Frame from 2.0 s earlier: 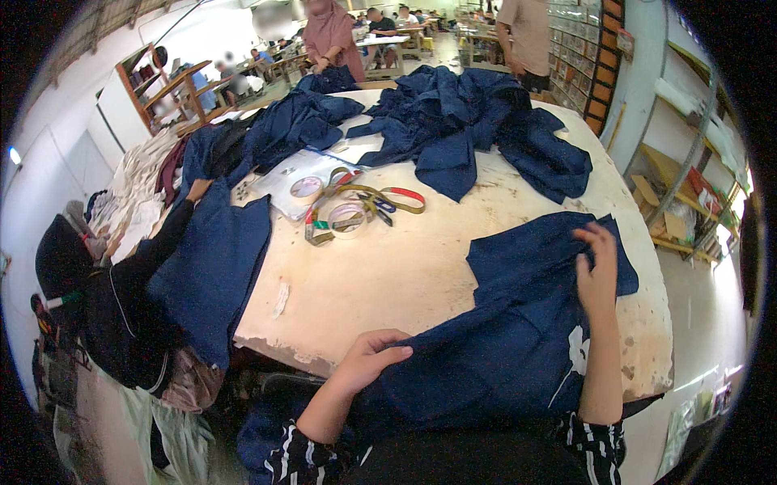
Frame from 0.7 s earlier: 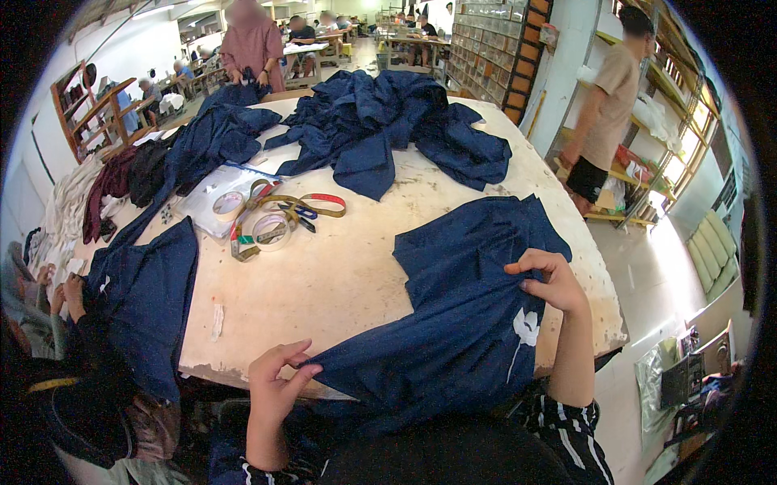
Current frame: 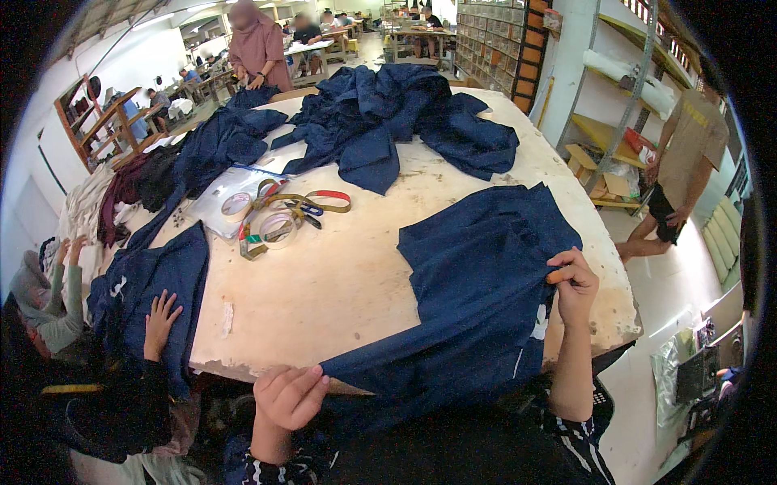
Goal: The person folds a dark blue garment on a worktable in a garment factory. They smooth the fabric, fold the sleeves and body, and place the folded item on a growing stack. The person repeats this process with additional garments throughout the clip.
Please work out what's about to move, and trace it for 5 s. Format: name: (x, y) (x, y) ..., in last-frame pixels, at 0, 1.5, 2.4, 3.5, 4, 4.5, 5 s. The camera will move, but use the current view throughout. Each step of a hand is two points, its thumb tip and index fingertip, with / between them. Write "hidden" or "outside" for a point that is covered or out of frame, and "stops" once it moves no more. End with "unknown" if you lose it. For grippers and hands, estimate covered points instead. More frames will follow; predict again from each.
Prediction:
dark blue garment with white flower embroidery: (467, 321) (268, 275) (399, 314) (377, 301) (402, 291) (395, 278) (424, 288)
left hand: (322, 377)/(321, 382) (159, 272)/(157, 259) (267, 262)/(267, 254) (265, 295)/(253, 289) (261, 329)/(242, 316) (205, 267)/(204, 264) (289, 272)/(317, 272)
right hand: (555, 279)/(550, 280) (423, 254)/(418, 258) (563, 253)/(553, 236) (473, 272)/(479, 232) (493, 266)/(501, 230) (466, 317)/(459, 279) (345, 345)/(352, 339)

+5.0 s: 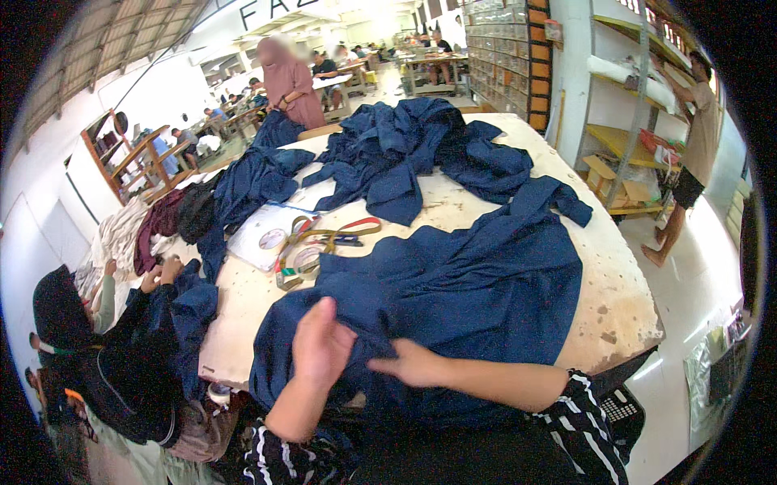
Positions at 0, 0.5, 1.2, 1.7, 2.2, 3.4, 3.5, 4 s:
dark blue garment with white flower embroidery: (443, 309) (472, 317) (444, 329) (470, 317) (469, 306) (469, 316) (470, 317) (467, 323)
left hand: (322, 299)/(347, 299) (381, 315)/(385, 297) (370, 364)/(335, 333) (391, 359)/(380, 351) (408, 365)/(396, 360) (397, 371)/(383, 350) (370, 359)/(354, 336) (407, 385)/(408, 346)
right hand: (374, 363)/(381, 359) (572, 263)/(584, 228) (463, 285)/(462, 270) (554, 315)/(539, 308) (450, 359)/(443, 335) (445, 345)/(433, 347) (444, 354)/(435, 357) (431, 360)/(424, 355)

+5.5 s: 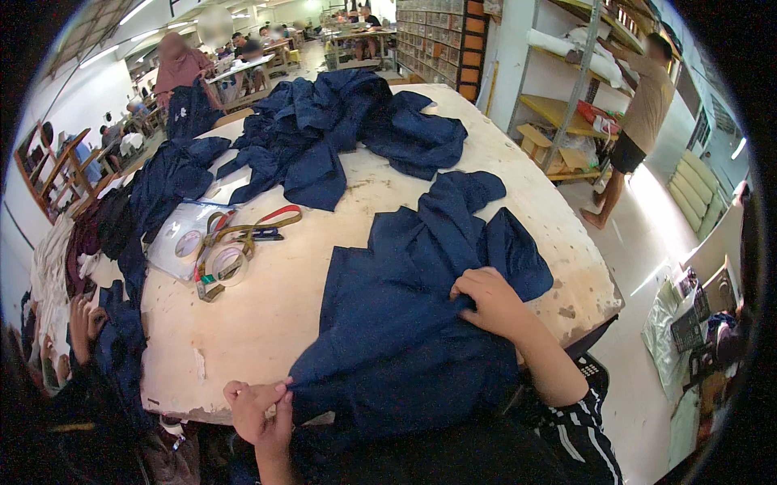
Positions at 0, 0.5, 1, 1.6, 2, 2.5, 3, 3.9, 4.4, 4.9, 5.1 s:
dark blue garment with white flower embroidery: (413, 327) (407, 326) (402, 321) (401, 303) (312, 334) (327, 347) (353, 332) (351, 337) (353, 338) (359, 330) (339, 337)
left hand: (284, 390)/(279, 390) (280, 386)/(273, 383) (275, 371)/(267, 370) (315, 346)/(310, 335) (157, 381)/(138, 369) (220, 314)/(217, 307) (211, 331)/(219, 315) (246, 303)/(248, 294) (249, 302)/(249, 296) (249, 306)/(248, 298) (250, 305)/(243, 300)
right hand: (465, 313)/(456, 296) (444, 344)/(440, 335) (444, 304)/(438, 302) (352, 334)/(346, 319) (436, 224)/(445, 205) (525, 220)/(520, 211) (527, 203)/(532, 188) (498, 299)/(506, 292) (548, 258)/(553, 268) (573, 198)/(570, 199) (517, 183)/(530, 183)

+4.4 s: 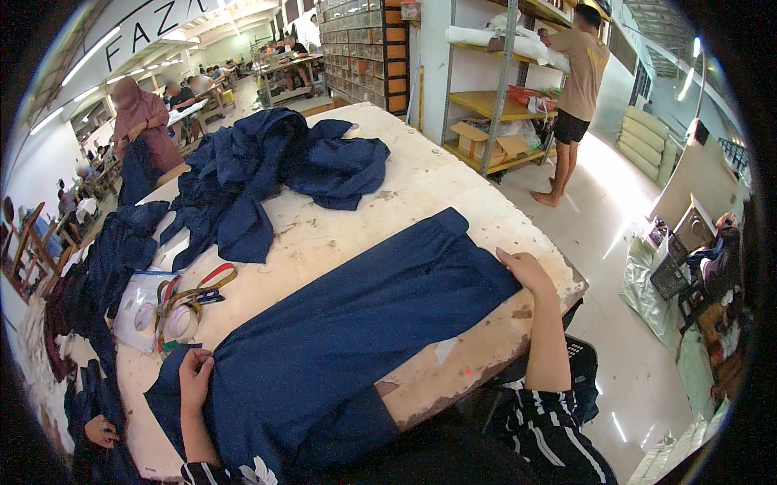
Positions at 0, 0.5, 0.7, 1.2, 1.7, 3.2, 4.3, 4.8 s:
dark blue garment with white flower embroidery: (310, 382) (309, 376) (297, 383) (304, 395) (334, 378) (340, 358) (298, 370) (317, 366)
left hand: (211, 362)/(209, 357) (211, 366)/(208, 358) (212, 365)/(204, 361) (216, 362)/(206, 355) (223, 365)/(218, 353) (249, 313)/(246, 305) stops
right hand: (497, 260)/(506, 267) (509, 194)/(507, 195) (451, 190)/(466, 186) (460, 211)/(468, 210) (566, 155)/(572, 147) (442, 284)/(431, 273) (305, 450)/(298, 441) (425, 247)/(419, 243)

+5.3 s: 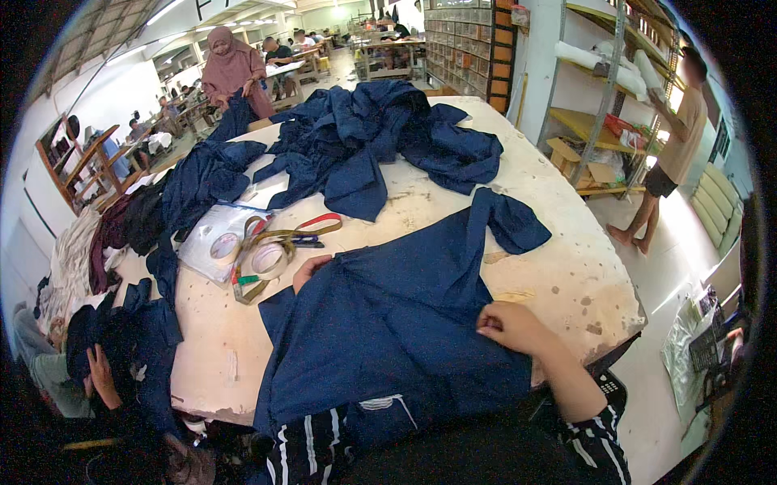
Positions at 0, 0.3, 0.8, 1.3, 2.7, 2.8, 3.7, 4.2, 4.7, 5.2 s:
dark blue garment with white flower embroidery: (388, 333) (392, 334) (367, 345) (350, 356) (445, 317) (442, 317) (415, 338) (391, 350) (387, 350) (400, 355)
left hand: (329, 267)/(327, 255) (325, 262)/(326, 255) (292, 310)/(293, 298) (263, 357)/(257, 341) (369, 337)/(371, 313) (399, 346)/(399, 318) (396, 354)/(402, 341) (393, 373)/(402, 359) (393, 381)/(411, 373) (390, 319)/(400, 310)
right hand: (481, 329)/(485, 323) (478, 243)/(490, 247) (306, 445)/(290, 436) (407, 417)/(405, 404) (604, 265)/(608, 263) (581, 260)/(585, 254) (557, 261)/(561, 250) (458, 350)/(445, 336) (441, 365)/(430, 351) (455, 360)/(452, 345)

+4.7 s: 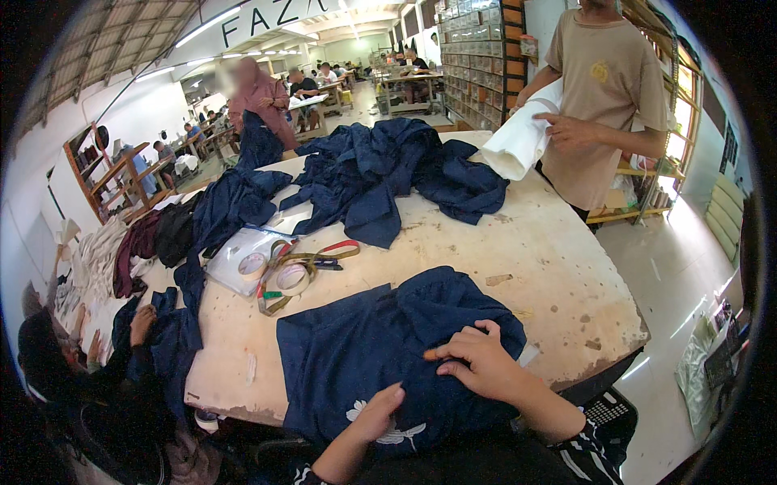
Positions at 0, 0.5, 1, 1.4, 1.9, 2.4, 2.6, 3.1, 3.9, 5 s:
dark blue garment with white flower embroidery: (395, 358) (406, 362) (411, 345) (400, 367) (393, 357) (391, 361) (392, 359) (395, 356) (402, 360) (396, 364)
left hand: (398, 387)/(417, 383) (399, 331)/(408, 324) (392, 267)/(394, 247) (360, 327)/(354, 310) (380, 376)/(389, 364) (354, 343)/(340, 321) (378, 368)/(390, 353) (397, 387)/(390, 366) (353, 389)/(351, 382) (392, 389)/(380, 363)
right hand: (442, 371)/(432, 359) (455, 368)/(452, 354) (474, 365)/(469, 357) (458, 369)/(455, 358) (410, 365)/(395, 345) (414, 376)/(399, 368) (408, 366)/(396, 350) (413, 377)/(406, 359) (458, 341)/(457, 333) (443, 358)/(443, 338)

